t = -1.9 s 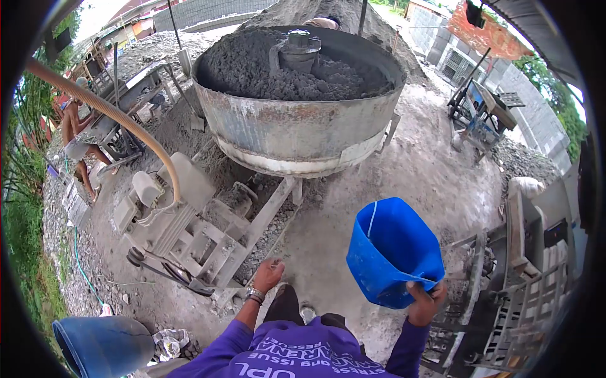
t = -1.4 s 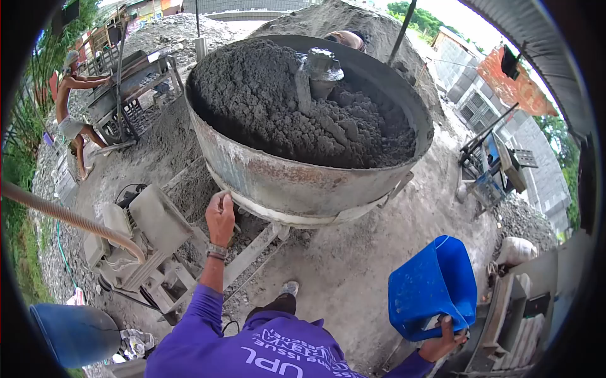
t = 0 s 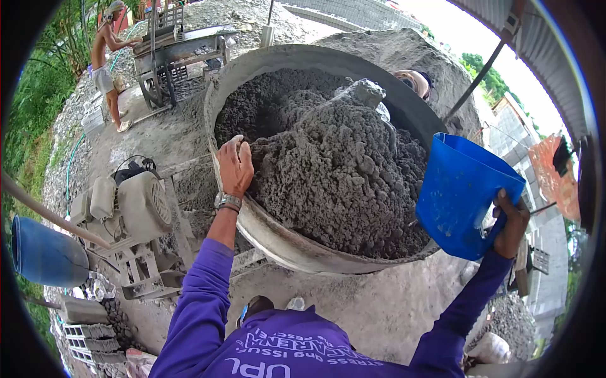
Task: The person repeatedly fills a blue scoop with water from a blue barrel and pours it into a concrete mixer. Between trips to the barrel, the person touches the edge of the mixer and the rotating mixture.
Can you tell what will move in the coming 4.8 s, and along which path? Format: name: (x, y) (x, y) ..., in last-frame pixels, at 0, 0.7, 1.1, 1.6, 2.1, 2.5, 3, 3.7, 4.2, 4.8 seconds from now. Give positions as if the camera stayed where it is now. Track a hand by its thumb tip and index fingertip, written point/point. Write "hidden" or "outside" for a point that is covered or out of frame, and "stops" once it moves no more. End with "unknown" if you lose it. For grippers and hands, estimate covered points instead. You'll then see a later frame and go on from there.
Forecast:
blue plastic scoop: (466, 197) (453, 156) (452, 143) (443, 121) (423, 103) (423, 116) (413, 96) (388, 84) (379, 100) (444, 172)
right hand: (504, 188)/(502, 192) (470, 119)/(479, 131) (460, 108)/(471, 118) (446, 90)/(458, 94) (421, 81)/(434, 80) (423, 93)/(438, 90) (411, 75)/(427, 73) (383, 64)/(397, 58) (367, 90)/(376, 75) (445, 158)/(466, 152)

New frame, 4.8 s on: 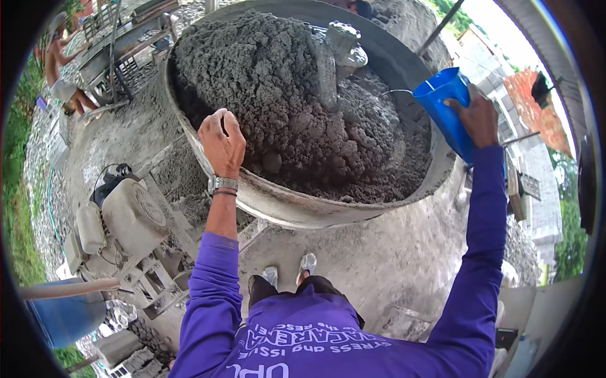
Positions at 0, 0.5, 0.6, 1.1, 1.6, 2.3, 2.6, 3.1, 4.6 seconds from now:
blue plastic scoop: (449, 112) (399, 308) (383, 317) (364, 337) (388, 338) (388, 292) (361, 281) (279, 310) (139, 297)
small grey stone: hidden hidden hidden hidden (377, 158) (304, 281) (277, 346) outside hidden
left hand: (231, 113)/(225, 109) (340, 172)/(343, 167) (331, 179)/(335, 177) (383, 191)/(397, 183) (387, 157)/(380, 145) (311, 282)/(303, 277) (269, 343)/(267, 343) outside (181, 351)/(186, 342)
right hand: (449, 98)/(468, 91) (414, 296)/(419, 302) (400, 307)/(402, 312) (381, 335)/(379, 343) (404, 337)/(401, 342) (391, 293)/(394, 291) (367, 282)/(372, 274) (288, 312)/(290, 300) (290, 296)/(294, 288)

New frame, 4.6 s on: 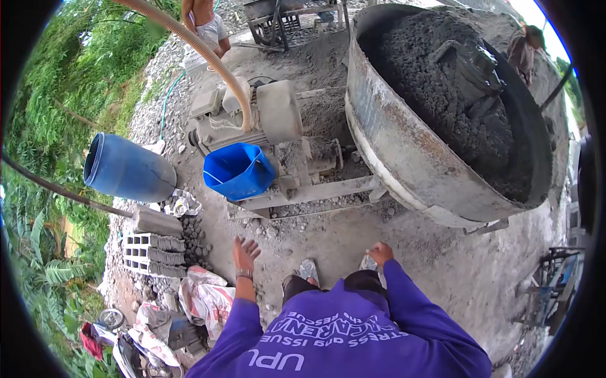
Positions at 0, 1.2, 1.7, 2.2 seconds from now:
left hand: (235, 236)/(244, 236) (245, 193)/(255, 198) (345, 149)/(347, 151) (422, 74)/(410, 60)
right hand: (367, 250)/(373, 246) (477, 263)/(476, 263) (535, 211)/(533, 209) (528, 182)/(529, 177)

